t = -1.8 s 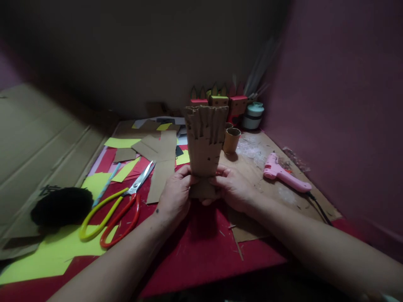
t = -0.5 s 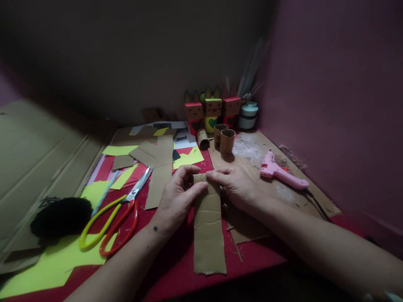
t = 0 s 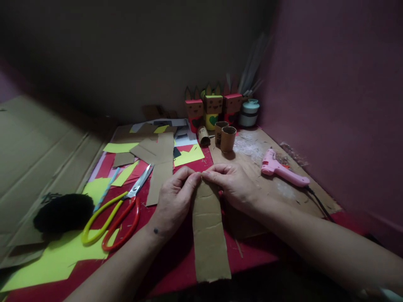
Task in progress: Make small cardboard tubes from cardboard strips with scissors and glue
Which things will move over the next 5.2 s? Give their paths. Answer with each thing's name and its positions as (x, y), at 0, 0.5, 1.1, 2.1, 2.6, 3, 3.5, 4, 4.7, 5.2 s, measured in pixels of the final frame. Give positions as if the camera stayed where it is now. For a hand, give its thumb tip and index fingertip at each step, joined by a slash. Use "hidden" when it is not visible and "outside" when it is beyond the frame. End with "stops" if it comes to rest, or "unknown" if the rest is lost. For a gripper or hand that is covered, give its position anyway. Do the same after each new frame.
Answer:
brown cardboard strip: (210, 228) (214, 235) (204, 233) (194, 151) (188, 158) (195, 160) (193, 156) (181, 160) (177, 161) (178, 157)
left hand: (202, 174)/(201, 185) (204, 171)/(196, 184) (202, 176)/(206, 175) (202, 176)/(202, 171) (204, 176)/(204, 177) (207, 177)/(200, 182) (210, 180)/(209, 182) (208, 187)/(210, 182) (207, 181)/(207, 174) (208, 180)/(208, 179)
right hand: (201, 173)/(205, 181) (197, 180)/(202, 178) (211, 178)/(199, 157) (200, 185)/(198, 184) (195, 194)/(194, 188) (203, 188)/(199, 180) (201, 196)/(200, 183) (214, 186)/(203, 185) (207, 180)/(212, 177) (210, 170)/(212, 174)

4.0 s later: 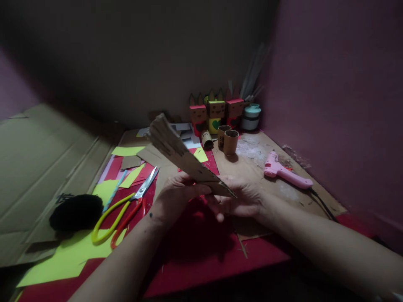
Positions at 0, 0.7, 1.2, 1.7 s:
left hand: (213, 187)/(214, 182) (212, 181)/(211, 175) (213, 180)/(212, 180) (205, 170)/(202, 185)
right hand: (218, 185)/(208, 185) (212, 181)/(216, 178) (214, 170)/(216, 175) (210, 175)/(210, 176)

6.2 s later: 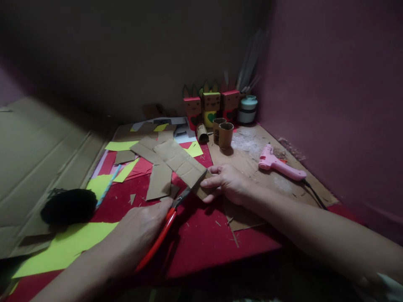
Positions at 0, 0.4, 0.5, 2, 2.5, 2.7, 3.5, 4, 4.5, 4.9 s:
brown cardboard strip: (186, 169) (199, 190) (200, 186) (208, 182) (199, 176) (196, 173) (199, 171) (201, 171) (201, 170) (200, 165)
yellow and red handled scissors: (169, 217) (166, 211) (156, 193) (145, 186) stops
cardboard offcut with ragged end: hidden (184, 173) (170, 149) (165, 148) stops
left hand: (172, 221)/(177, 214) (167, 214)/(172, 207) (160, 200)/(158, 196) (204, 178)/(200, 162) (187, 164)/(190, 160) (185, 163)/(188, 162) (188, 166)/(195, 155) (197, 174)/(199, 161) (193, 169)/(197, 159) (192, 170)/(196, 162)
right hand: (201, 185)/(198, 179) (198, 190)/(197, 183) (198, 189)/(198, 181) (208, 178)/(200, 157) (212, 177)/(201, 173) (200, 188)/(197, 178) (201, 173)/(202, 169) (201, 172)/(201, 168) (204, 167)/(203, 166) (209, 157)/(202, 157)

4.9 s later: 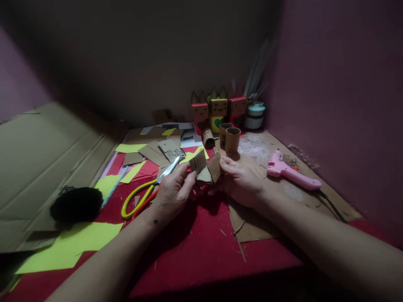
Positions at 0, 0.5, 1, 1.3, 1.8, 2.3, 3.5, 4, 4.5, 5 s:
brown cardboard strip: (205, 169) (209, 172) (208, 173) (209, 173) (207, 173) (207, 180) (212, 179) (215, 175) (216, 178) (216, 181)
left hand: (198, 173)/(201, 165) (202, 177)/(205, 162) (201, 178)/(205, 161) (202, 178)/(203, 161) (199, 176)/(199, 161) (193, 180)/(199, 163) (204, 179)/(210, 179) (203, 179)/(210, 177) (202, 180)/(208, 179) (201, 181)/(206, 178)
right hand: (215, 160)/(208, 161) (218, 153)/(216, 163) (218, 153)/(219, 164) (217, 152)/(218, 164) (220, 152)/(217, 160) (212, 176)/(206, 166) (211, 170)/(202, 166) (213, 167)/(207, 168) (219, 155)/(205, 167) (218, 157)/(208, 172)

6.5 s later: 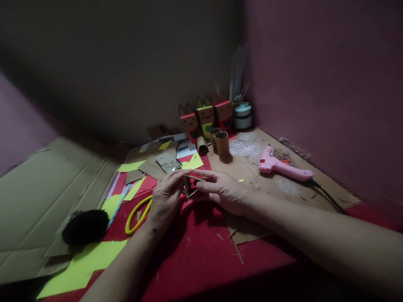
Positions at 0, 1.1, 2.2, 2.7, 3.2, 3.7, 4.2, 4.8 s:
brown cardboard strip: (193, 185) (198, 185) (199, 187) (181, 179) (185, 180) (189, 182) (186, 180) (180, 178)
left hand: (192, 186)/(193, 173) (196, 186)/(200, 173) (200, 193)/(204, 177) (184, 176)/(187, 171) (187, 179)/(192, 175) (190, 179)/(195, 175) (189, 179)/(196, 173) (186, 179)/(189, 178)
right hand: (194, 185)/(188, 174) (193, 200)/(189, 175) (188, 198)/(191, 174) (192, 190)/(198, 166) (193, 193)/(196, 162) (194, 198)/(192, 163) (191, 200)/(187, 175) (199, 188)/(194, 178)

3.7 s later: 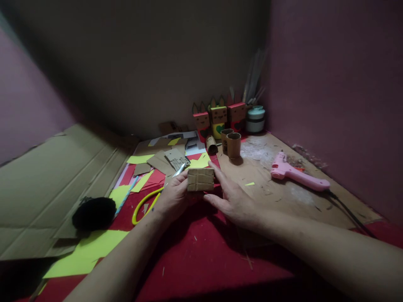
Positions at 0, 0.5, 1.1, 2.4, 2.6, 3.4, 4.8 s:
brown cardboard strip: (200, 180) (197, 177) (192, 174) (192, 178) (193, 179) (202, 159) (205, 168)
left hand: (202, 176)/(206, 173) (201, 176)/(207, 171) (197, 175)/(200, 175) (195, 175)/(201, 179) (197, 177)/(203, 180) (207, 161)/(212, 154) (211, 167)/(215, 165)
right hand: (204, 196)/(204, 161) (201, 197)/(198, 172) (210, 187)/(204, 176) (210, 185)/(210, 174) (211, 189)/(214, 157) (206, 175)/(213, 143) (210, 177)/(208, 151)

